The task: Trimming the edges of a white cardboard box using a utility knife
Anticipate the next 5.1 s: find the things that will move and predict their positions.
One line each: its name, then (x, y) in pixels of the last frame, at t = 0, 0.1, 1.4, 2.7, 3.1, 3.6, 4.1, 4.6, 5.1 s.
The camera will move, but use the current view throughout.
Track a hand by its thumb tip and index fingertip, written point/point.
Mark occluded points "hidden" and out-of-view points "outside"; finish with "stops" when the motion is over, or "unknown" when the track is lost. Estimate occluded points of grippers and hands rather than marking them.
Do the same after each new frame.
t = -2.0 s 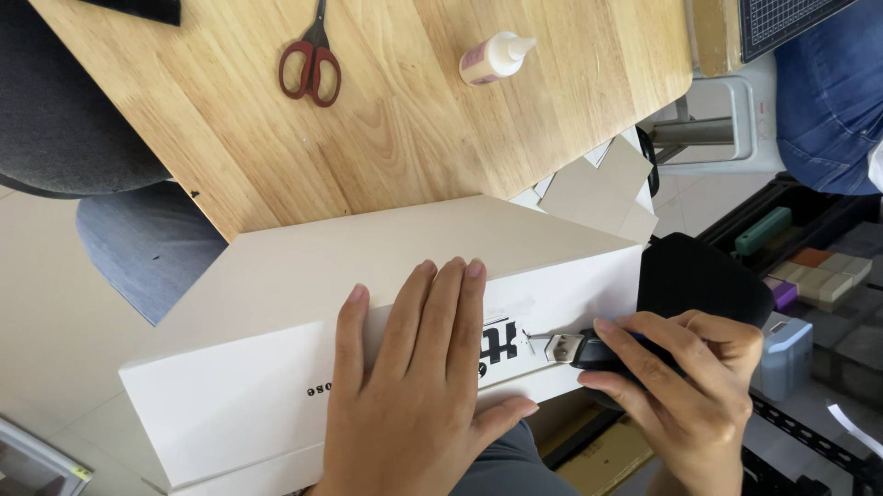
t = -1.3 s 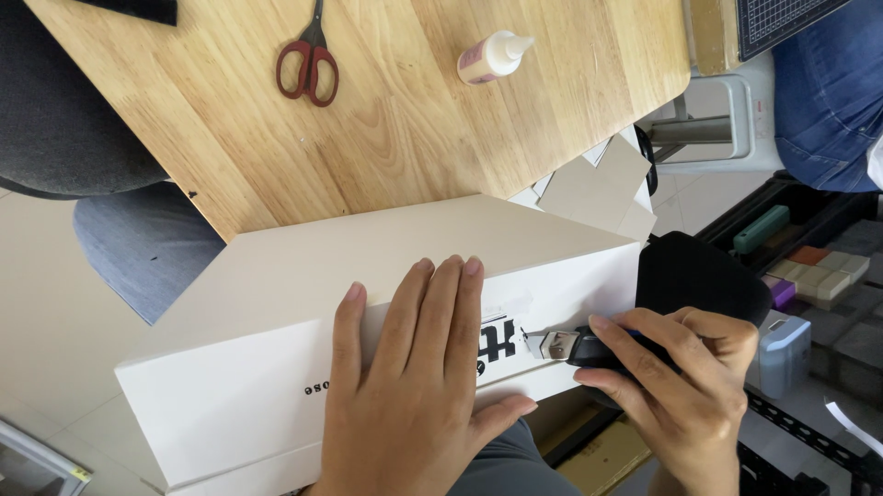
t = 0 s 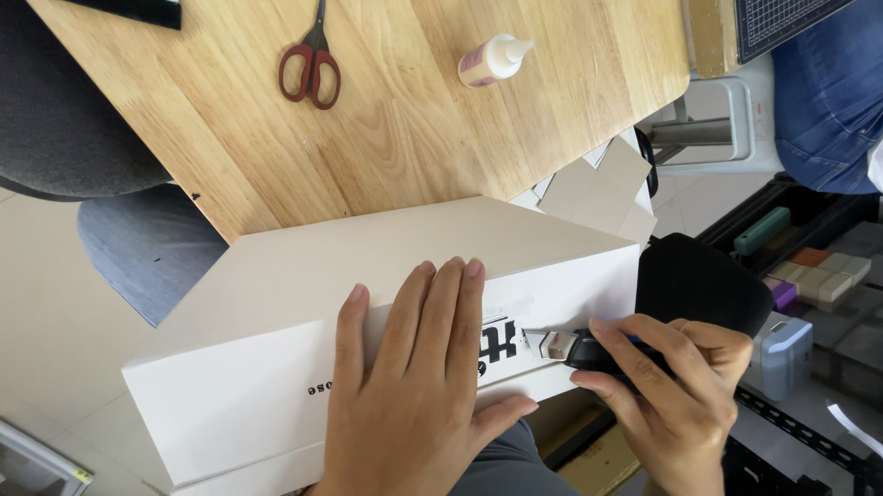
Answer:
blue and black utility knife: (626, 354) (629, 354) (625, 352) (710, 465) outside (773, 418) (736, 345) (726, 325) (717, 323)
white cardboard box with black logo: (390, 339) (390, 337) (390, 338) (430, 346) (430, 346) (430, 346) (477, 333) (496, 332) (490, 326)
left hand: (543, 383)/(469, 267) (543, 383)/(469, 266) (546, 387)/(469, 267) outside outside outside (588, 443)/(595, 323) (585, 346)/(583, 299) (569, 319)/(564, 334)
right hand: (577, 375)/(599, 324) (580, 375)/(604, 325) (577, 374)/(596, 321) (630, 495)/(672, 450) outside/(681, 478) (793, 456)/(758, 373) (749, 351)/(734, 317) (733, 325)/(722, 298) (727, 325)/(709, 295)

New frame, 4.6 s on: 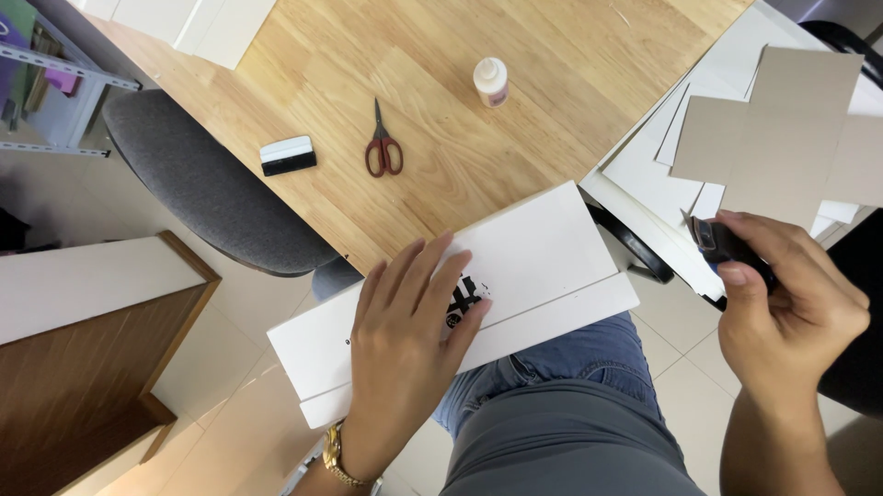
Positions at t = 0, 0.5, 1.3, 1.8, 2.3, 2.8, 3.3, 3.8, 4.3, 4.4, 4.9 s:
blue and black utility knife: (734, 251) (736, 251) (737, 254) (737, 259) (739, 269) (720, 270) (609, 255) (725, 220) (656, 222) (592, 251) (550, 260)
white cardboard box with black logo: (453, 303) (452, 300) (452, 300) (450, 303) (447, 301) (447, 301) (430, 308) (432, 312) (432, 312) (432, 312) (409, 316)
left hand: (486, 297)/(465, 259) (476, 279)/(466, 290) (475, 281)/(464, 291) (523, 337)/(453, 225) (374, 197)/(387, 167) (493, 299)/(469, 212) (485, 282)/(441, 243) (463, 304)/(431, 171) (488, 375)/(489, 263) (437, 288)/(360, 188) (420, 344)/(380, 258)
right hand: (731, 248)/(727, 220) (736, 249)/(729, 221) (737, 252)/(731, 224) (736, 253)/(728, 227) (737, 266)/(732, 237) (717, 268)/(717, 236) (579, 290)/(581, 248) (701, 242)/(737, 189) (637, 252)/(661, 195) (578, 277)/(595, 227) (525, 298)/(519, 266)

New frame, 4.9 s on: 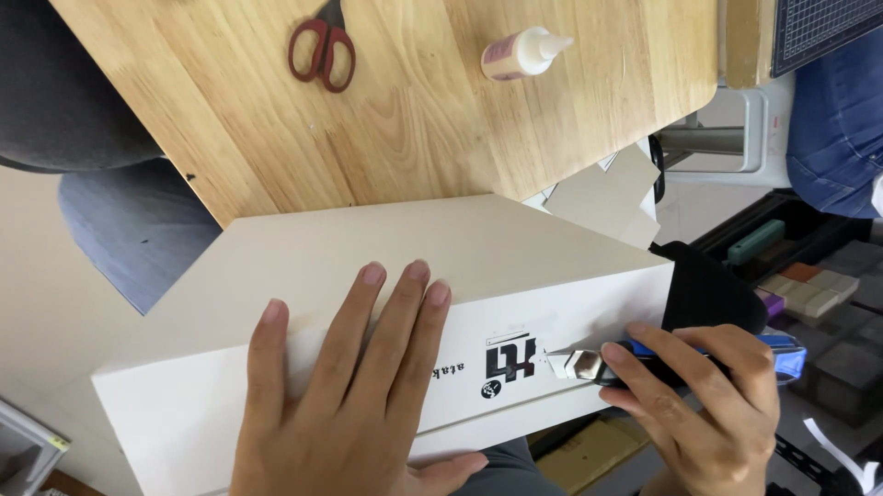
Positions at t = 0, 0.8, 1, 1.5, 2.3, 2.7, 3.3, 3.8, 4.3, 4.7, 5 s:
blue and black utility knife: (673, 361) (659, 361) (657, 359) (662, 361) (655, 361) (656, 366) (651, 363) (663, 380) (682, 386) (693, 392) (725, 398)
white cardboard box with black logo: (397, 351) (388, 344) (389, 344) (391, 343) (392, 341) (395, 341) (399, 339) (407, 342) (423, 342) (435, 344) (447, 350)
left hand: (501, 449)/(432, 281) (486, 441)/(434, 275) (487, 440)/(434, 274) (488, 437)/(437, 275) (489, 434)/(435, 276) (497, 431)/(434, 278) (501, 430)/(437, 278) (505, 432)/(438, 278) (518, 445)/(451, 292) (530, 462)/(465, 298) (576, 363)/(559, 357)
right hand: (607, 385)/(611, 345) (600, 379)/(610, 342) (600, 377)/(610, 340) (600, 374)/(610, 338) (599, 378)/(608, 337) (596, 383)/(606, 344) (603, 380)/(611, 341) (603, 387)/(618, 343) (609, 384)/(626, 348) (625, 387)/(646, 350) (682, 397)/(693, 364)

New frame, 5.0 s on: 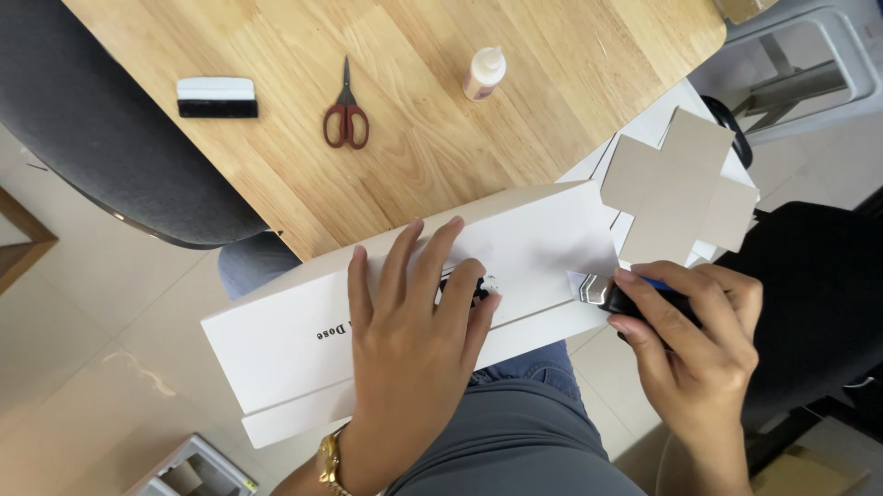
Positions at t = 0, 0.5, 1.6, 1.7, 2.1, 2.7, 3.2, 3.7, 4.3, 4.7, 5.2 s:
blue and black utility knife: (660, 300) (680, 298) (634, 290) (626, 284) (608, 288) (606, 295) (602, 300) (604, 301) (597, 310) (612, 332) (606, 310)
white cardboard box with black logo: (421, 306) (423, 305) (413, 306) (413, 306) (406, 313) (408, 318) (408, 318) (408, 318) (403, 315) (394, 316) (384, 316)
left hand: (488, 283)/(469, 278) (483, 263)/(476, 280) unknown
right hand: (617, 307)/(623, 276) (646, 305)/(653, 277) (571, 312)/(567, 281) (563, 309)/(557, 279) (554, 313)/(546, 273) (555, 317)/(547, 277) (555, 322)/(549, 283) (556, 319)/(548, 283) (550, 329)/(554, 291) (552, 374)/(556, 336) (552, 324)/(553, 288)

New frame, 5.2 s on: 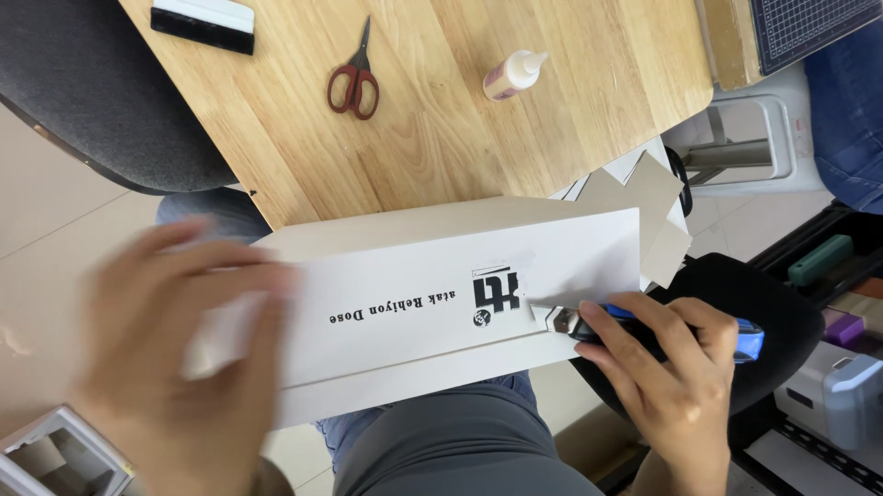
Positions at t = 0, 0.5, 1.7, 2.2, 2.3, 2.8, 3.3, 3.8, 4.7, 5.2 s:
blue and black utility knife: (646, 331) (642, 322) (641, 324) (635, 330) (638, 340) (660, 397) (642, 410) (622, 407) (709, 470) (686, 374)
white cardboard box with black logo: (422, 304) (422, 304) (423, 304) (424, 303) (438, 313) (438, 313) (438, 313) (438, 313) (374, 229) (374, 225)
left hand: (270, 267)/(281, 279) (39, 289)/(54, 290) (270, 266)/(281, 263) (290, 276)/(285, 257) (313, 290)/(303, 260) (525, 411)/(515, 427) (47, 397)/(55, 448) outside (212, 296)/(175, 278) (239, 324)/(229, 304)
right hand: (585, 337)/(592, 302) (581, 331)/(586, 293) (581, 330)/(586, 293) (578, 335)/(590, 302) (581, 349)/(597, 310) (572, 418)/(590, 391) (599, 427)/(611, 386) (588, 408)/(603, 385) outside/(665, 431) (729, 388)/(675, 346)

